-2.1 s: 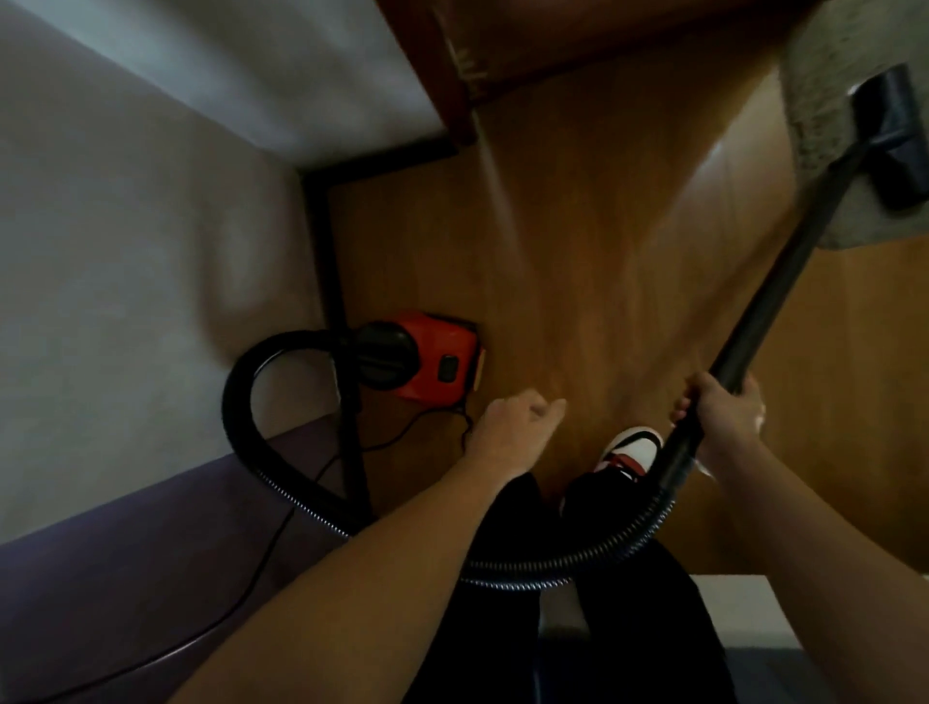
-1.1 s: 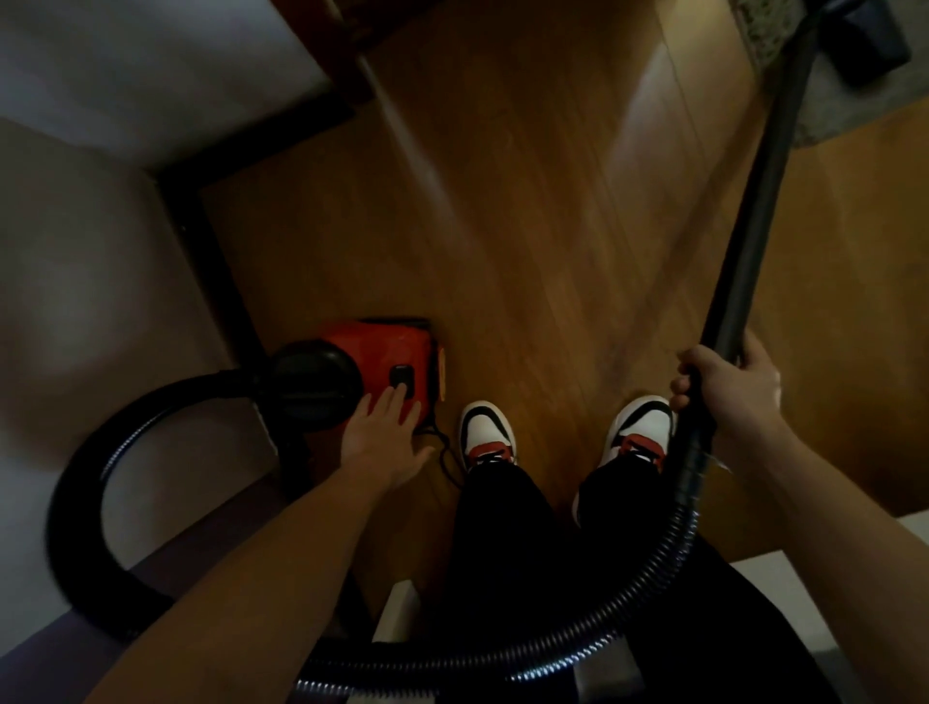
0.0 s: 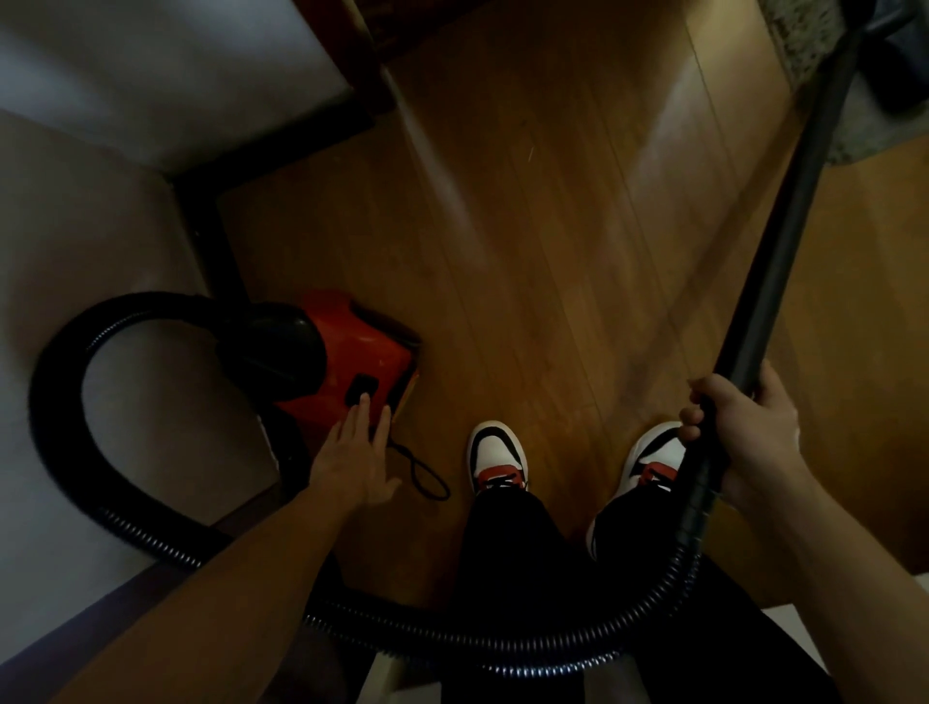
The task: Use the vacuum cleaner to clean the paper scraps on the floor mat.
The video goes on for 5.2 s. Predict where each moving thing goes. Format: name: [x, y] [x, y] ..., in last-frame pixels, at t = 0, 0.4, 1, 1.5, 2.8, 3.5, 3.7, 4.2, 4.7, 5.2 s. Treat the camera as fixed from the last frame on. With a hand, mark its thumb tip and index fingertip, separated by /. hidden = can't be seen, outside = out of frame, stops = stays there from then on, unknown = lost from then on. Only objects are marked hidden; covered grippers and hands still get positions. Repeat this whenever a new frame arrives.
black vacuum wand with floor nozzle and hose: [777, 254] [836, 229] outside outside outside outside outside outside outside outside
left hand: [405, 478]/[382, 404] [637, 365]/[583, 360] outside outside [902, 151]/[861, 150] outside outside outside [867, 119]/[815, 130] [906, 73]/[858, 90]
right hand: [689, 385]/[717, 347] [724, 358]/[766, 326] [893, 157]/[898, 166] [894, 120]/outside [799, 77]/[858, 83] outside outside [894, 8]/outside [759, 55]/[819, 67] [800, 22]/[870, 33]

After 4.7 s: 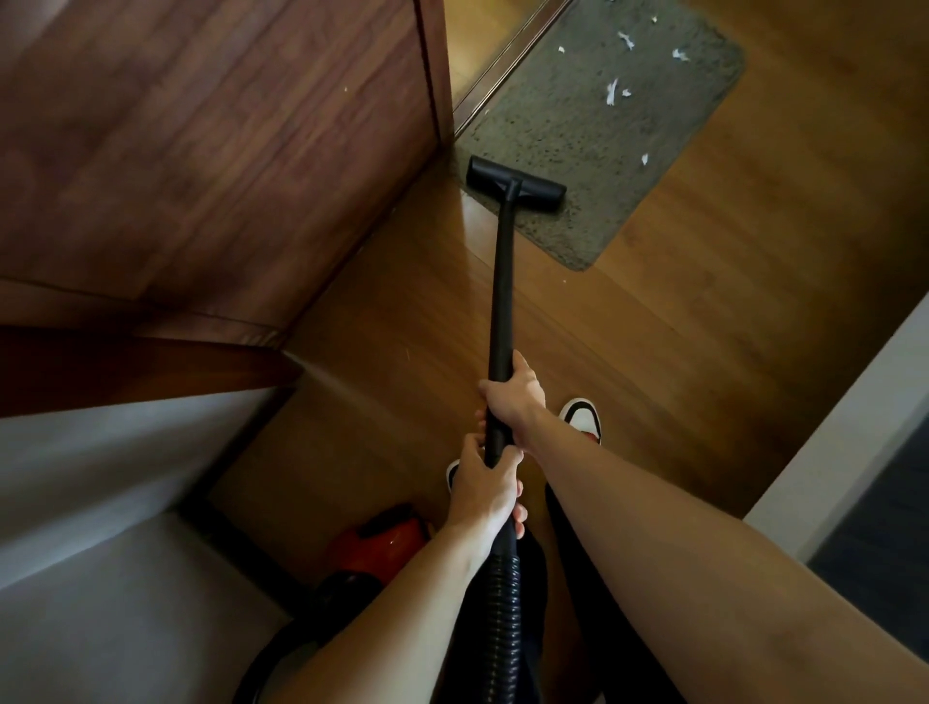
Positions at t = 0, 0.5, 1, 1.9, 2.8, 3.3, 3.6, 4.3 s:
black vacuum wand with floor nozzle and hose: [502, 319] [510, 293] [605, 231] [670, 211] [605, 302] [597, 247] [615, 208] [642, 152]
left hand: [519, 446]/[508, 448] [525, 413]/[516, 416] [604, 330]/[593, 335] [670, 319]/[660, 325] [597, 419]/[586, 425] [598, 362]/[588, 363] [625, 317]/[614, 320] [653, 257]/[644, 261]
right hand: [480, 386]/[512, 353] [489, 360]/[524, 326] [572, 288]/[602, 268] [627, 276]/[655, 257] [561, 360]/[595, 337] [560, 315]/[585, 292] [582, 276]/[598, 255] [609, 227]/[630, 205]

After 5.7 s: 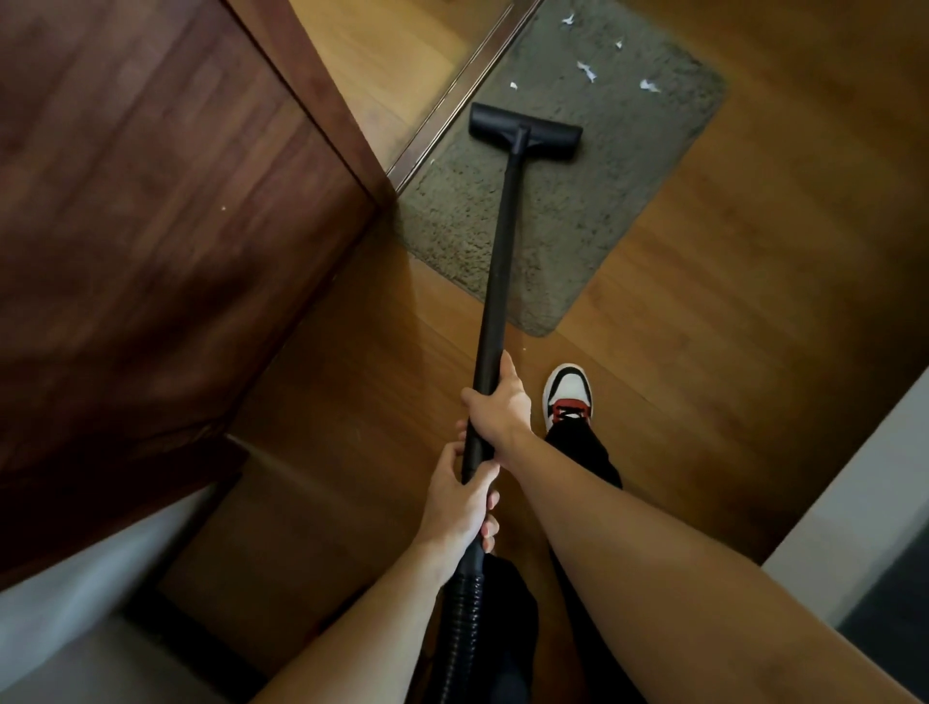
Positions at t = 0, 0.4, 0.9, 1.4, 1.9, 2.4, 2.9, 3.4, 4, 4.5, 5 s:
black vacuum wand with floor nozzle and hose: [496, 298] [515, 238] [525, 195] [521, 263] [522, 322] [549, 257] [583, 187] [583, 216] [536, 313] [488, 312] [518, 234]
left hand: [498, 455]/[490, 451] [526, 382]/[518, 384] [538, 328]/[530, 332] [525, 407]/[515, 406] [511, 484]/[500, 475] [531, 407]/[521, 404] [573, 325]/[561, 331] [574, 350]/[564, 357] [516, 464]/[510, 461] [490, 471]/[483, 476] [523, 379]/[515, 380]
right hand: [467, 394]/[504, 351] [488, 332]/[524, 293] [500, 282]/[534, 245] [489, 348]/[530, 308] [487, 404]/[525, 362] [511, 341]/[536, 318] [547, 267]/[561, 264] [545, 294]/[561, 291] [492, 405]/[512, 390] [460, 414]/[477, 395] [491, 330]/[506, 316]

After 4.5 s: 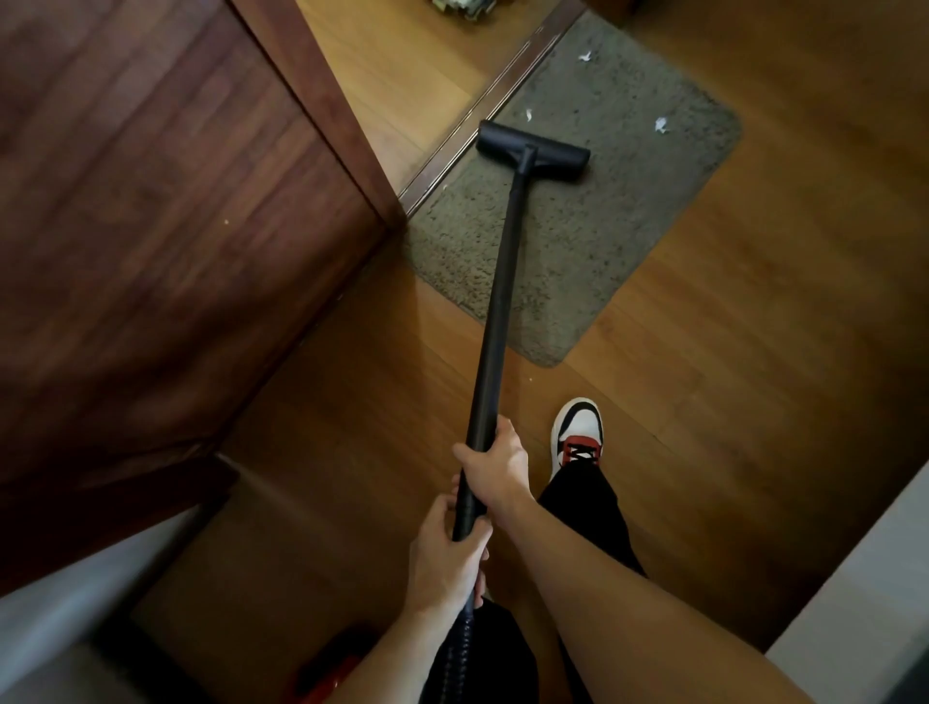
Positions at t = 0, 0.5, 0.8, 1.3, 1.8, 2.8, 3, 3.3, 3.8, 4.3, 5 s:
black vacuum wand with floor nozzle and hose: [493, 341] [528, 261] [550, 213] [540, 241] [519, 325] [638, 264] [657, 235] [674, 201] [639, 229] [553, 321] [600, 228]
left hand: [489, 515]/[480, 519] [528, 414]/[520, 415] [556, 356]/[547, 358] [552, 397]/[543, 403] [516, 504]/[509, 510] [605, 424]/[601, 424] [627, 386]/[622, 387] [644, 347]/[640, 342] [620, 386]/[611, 386] [545, 494]/[539, 489] [612, 379]/[604, 384]
right hand: [459, 448]/[478, 428] [495, 360]/[512, 345] [520, 309]/[536, 294] [510, 342]/[529, 331] [477, 432]/[501, 415] [582, 357]/[599, 351] [602, 324]/[619, 322] [614, 291]/[632, 289] [586, 324]/[607, 315] [518, 425]/[534, 412] [570, 326]/[584, 314]

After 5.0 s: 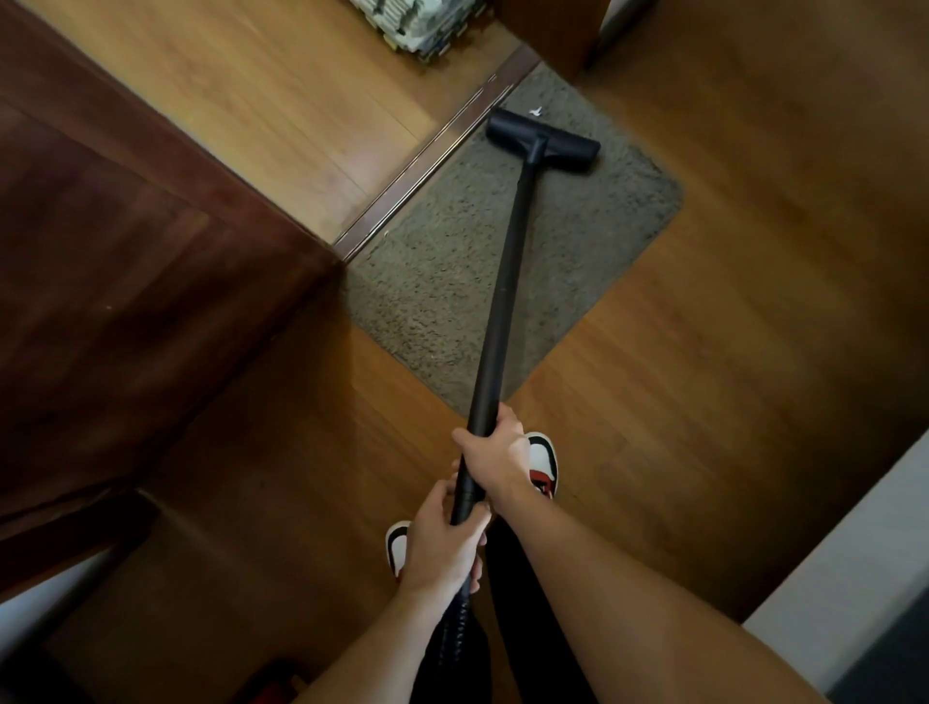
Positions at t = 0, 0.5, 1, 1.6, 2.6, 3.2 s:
black vacuum wand with floor nozzle and hose: [496, 337] [521, 269] [514, 286] [444, 428] [519, 407] [452, 472]
left hand: [487, 500]/[481, 502] [520, 417]/[513, 417] [514, 434]/[508, 434] [422, 606]/[416, 604] [506, 583]/[503, 579] [448, 667]/[438, 659]
right hand: [461, 432]/[478, 417] [491, 356]/[507, 343] [483, 368]/[501, 356] [403, 521]/[427, 503] [476, 499]/[497, 486] [426, 564]/[448, 547]

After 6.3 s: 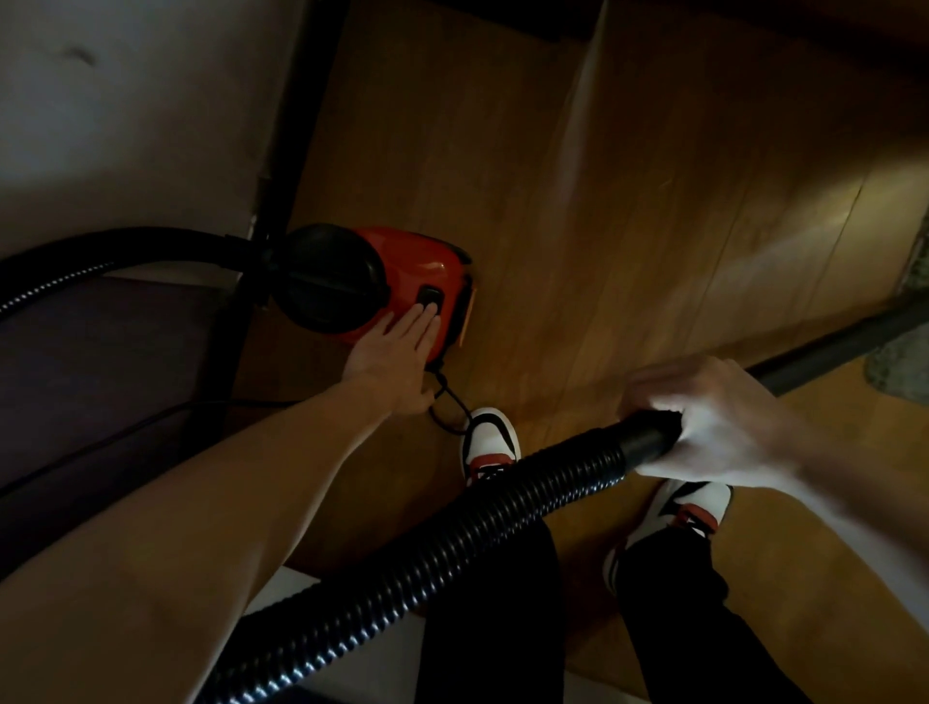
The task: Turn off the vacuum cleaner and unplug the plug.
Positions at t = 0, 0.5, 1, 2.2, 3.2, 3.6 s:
left hand: [438, 386]/[436, 312] [461, 374]/[470, 297] [581, 330]/[561, 202] unknown

